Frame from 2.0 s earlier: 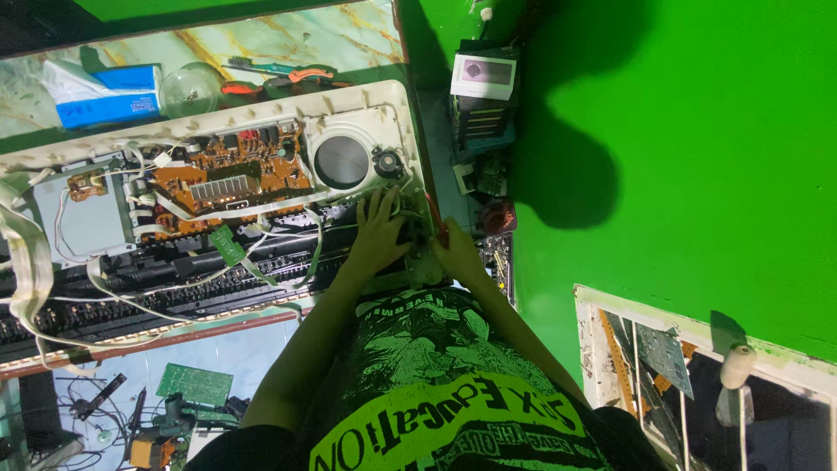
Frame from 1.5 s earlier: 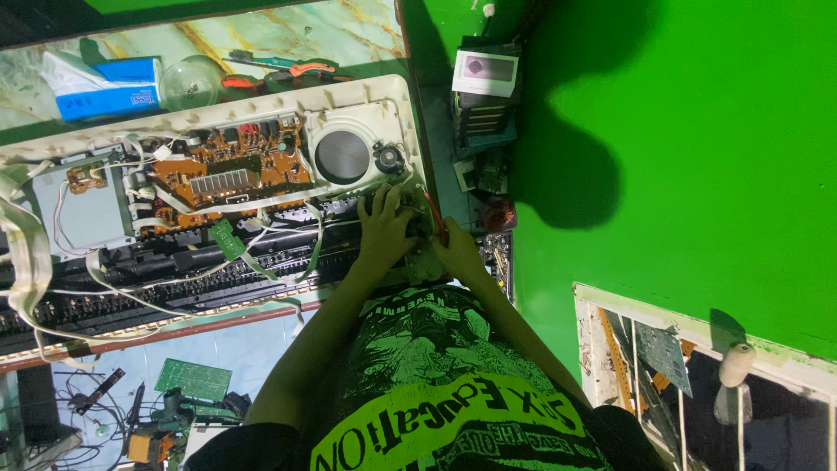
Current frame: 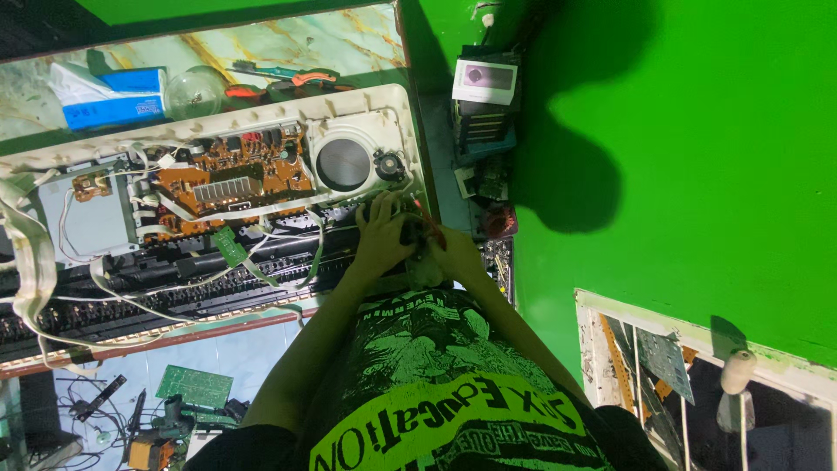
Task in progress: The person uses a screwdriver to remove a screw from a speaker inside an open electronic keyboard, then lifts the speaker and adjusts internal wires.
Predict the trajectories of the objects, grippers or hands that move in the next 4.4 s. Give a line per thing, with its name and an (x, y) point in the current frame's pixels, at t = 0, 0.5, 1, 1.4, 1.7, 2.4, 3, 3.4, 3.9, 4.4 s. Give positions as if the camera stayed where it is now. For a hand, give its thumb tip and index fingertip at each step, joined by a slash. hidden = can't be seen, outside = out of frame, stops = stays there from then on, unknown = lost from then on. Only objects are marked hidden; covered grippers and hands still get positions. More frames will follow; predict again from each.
left hand: (415, 247)/(415, 221) (414, 252)/(408, 222) (420, 245)/(413, 219) (419, 246)/(412, 217) (426, 244)/(417, 216) (398, 230)/(397, 221) (407, 219)/(404, 203) (405, 210)/(404, 205) (401, 207)/(396, 199) (405, 223)/(410, 210)

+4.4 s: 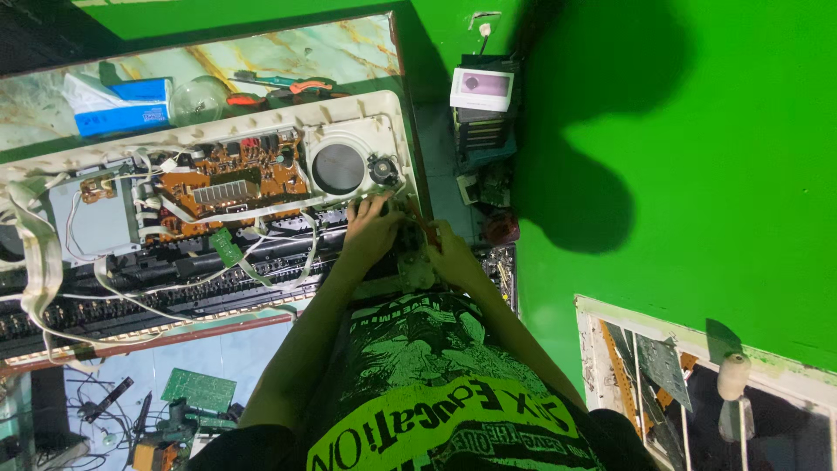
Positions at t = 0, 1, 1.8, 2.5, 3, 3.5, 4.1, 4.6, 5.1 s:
red-handled screwdriver: (430, 235) (428, 234) (421, 225) (428, 228) (419, 232) (417, 239) (415, 247) (389, 236) (400, 231)
left hand: (396, 226)/(401, 214) (395, 247)/(398, 221) (400, 245)/(402, 222) (399, 245)/(392, 218) (395, 245)/(391, 209) (381, 223)/(378, 206) (385, 221)/(376, 203) (385, 225)/(369, 200) (392, 230)/(382, 199)
right hand: (431, 246)/(431, 227) (427, 243)/(430, 227) (416, 236)/(423, 214) (425, 235)/(430, 215) (415, 241)/(419, 221) (428, 241)/(402, 228) (412, 236)/(394, 230) (402, 245)/(369, 223) (404, 240)/(378, 218)

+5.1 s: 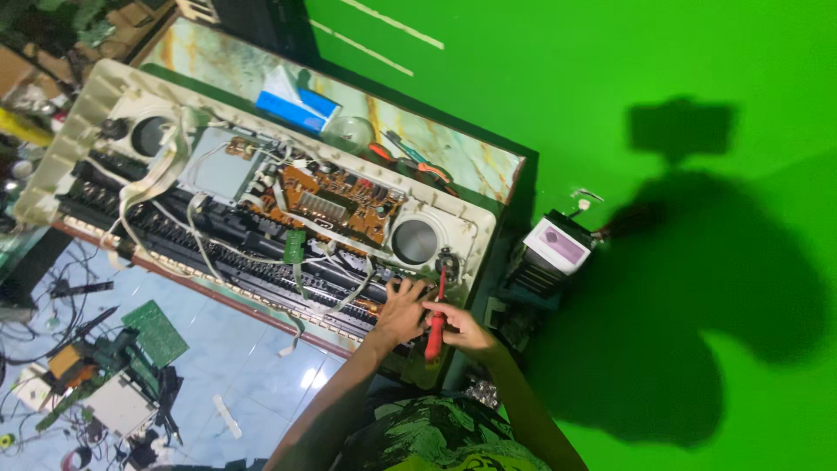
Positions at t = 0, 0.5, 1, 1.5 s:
red-handled screwdriver: (435, 327) (445, 327) (469, 298) (466, 300)
left hand: (428, 321)/(436, 292) (426, 318)/(430, 296) (440, 365)/(439, 333) (442, 376)/(440, 340)
right hand: (434, 337)/(424, 305) (454, 319)/(439, 299) (444, 317)/(457, 310) (445, 326)/(455, 310)

